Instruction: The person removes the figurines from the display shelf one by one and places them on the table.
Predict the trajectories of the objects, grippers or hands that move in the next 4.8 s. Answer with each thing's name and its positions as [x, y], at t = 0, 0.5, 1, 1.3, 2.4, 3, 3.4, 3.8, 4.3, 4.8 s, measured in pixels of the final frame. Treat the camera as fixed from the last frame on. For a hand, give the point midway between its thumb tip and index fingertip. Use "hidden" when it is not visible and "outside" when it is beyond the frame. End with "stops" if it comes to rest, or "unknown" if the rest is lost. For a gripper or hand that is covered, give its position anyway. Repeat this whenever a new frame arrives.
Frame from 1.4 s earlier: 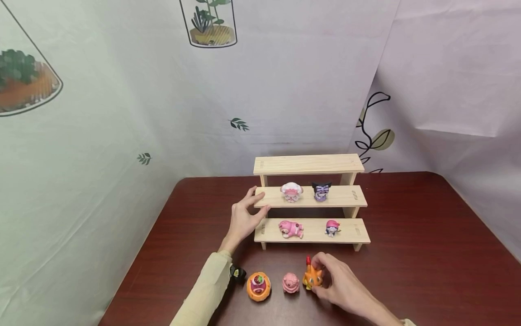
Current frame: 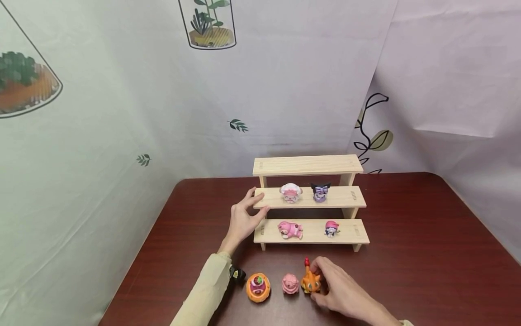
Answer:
black and purple figurine: [320, 193] [320, 193] [320, 193] [320, 193] [321, 192] [321, 192] [323, 193] [327, 200] [332, 215] [336, 233]
right hand: [309, 290] [322, 263] [335, 202] [332, 195] [320, 190] [318, 192] [321, 194] [324, 201] [329, 218] [333, 236]

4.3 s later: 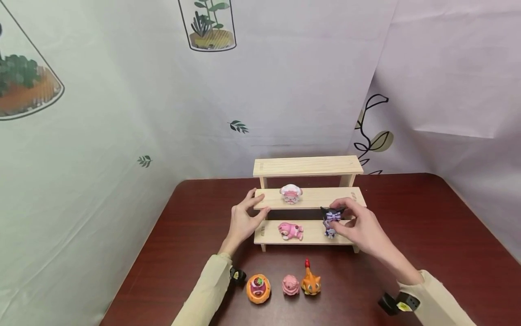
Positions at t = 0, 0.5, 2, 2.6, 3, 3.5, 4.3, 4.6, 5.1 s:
black and purple figurine: [332, 216] [336, 234] [339, 273] [338, 280] stops
right hand: [329, 219] [333, 237] [336, 279] [336, 285] [335, 286] [334, 286] [336, 281] [336, 257] [317, 214]

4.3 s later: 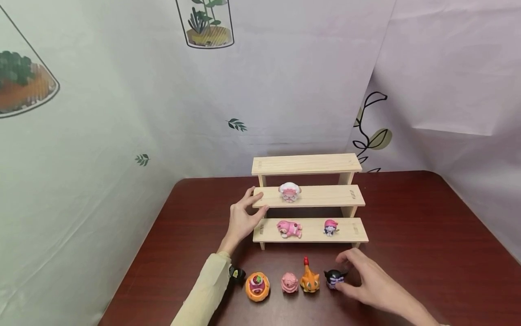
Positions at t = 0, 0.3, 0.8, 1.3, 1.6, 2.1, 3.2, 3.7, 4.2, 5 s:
white and pink figurine: [290, 191] [290, 191] [290, 191] [290, 191] [290, 191] [290, 191] [304, 197] [322, 211] [344, 230] [363, 258]
right hand: [335, 279] [334, 255] [316, 213] [301, 198] [295, 194] [288, 191] [300, 197] [317, 212] [339, 232] [361, 260]

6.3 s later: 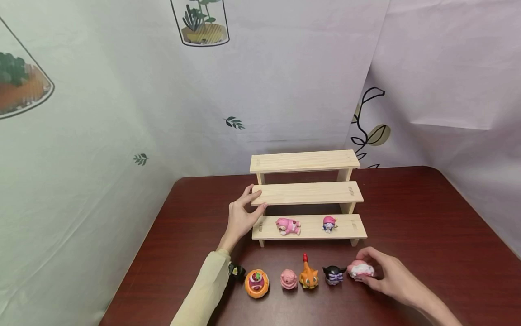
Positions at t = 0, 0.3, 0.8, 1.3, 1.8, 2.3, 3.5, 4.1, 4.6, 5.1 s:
small figurine with pink hat: [330, 224] [330, 224] [330, 224] [330, 224] [330, 224] [352, 230] [384, 266] stops
right hand: [358, 273] [358, 273] [354, 250] [328, 225] [327, 227] [350, 232] [384, 270] [382, 273] [381, 272] [379, 252]

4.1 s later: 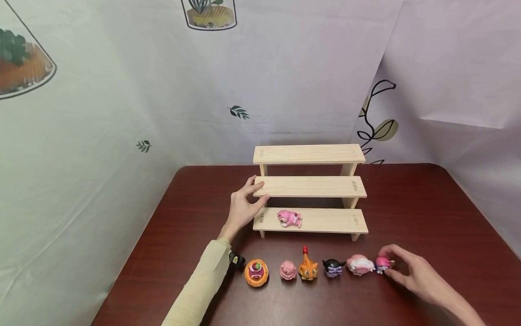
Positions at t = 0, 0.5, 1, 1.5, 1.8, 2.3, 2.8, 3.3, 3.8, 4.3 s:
reclining pink bear figurine: [290, 218] [290, 218] [290, 218] [290, 218] [290, 218] [289, 219] [289, 219] [297, 219] [329, 220] [371, 227]
right hand: [383, 269] [381, 268] [381, 248] [320, 224] [304, 221] [292, 220] [288, 222] [298, 222] [331, 223] [373, 230]

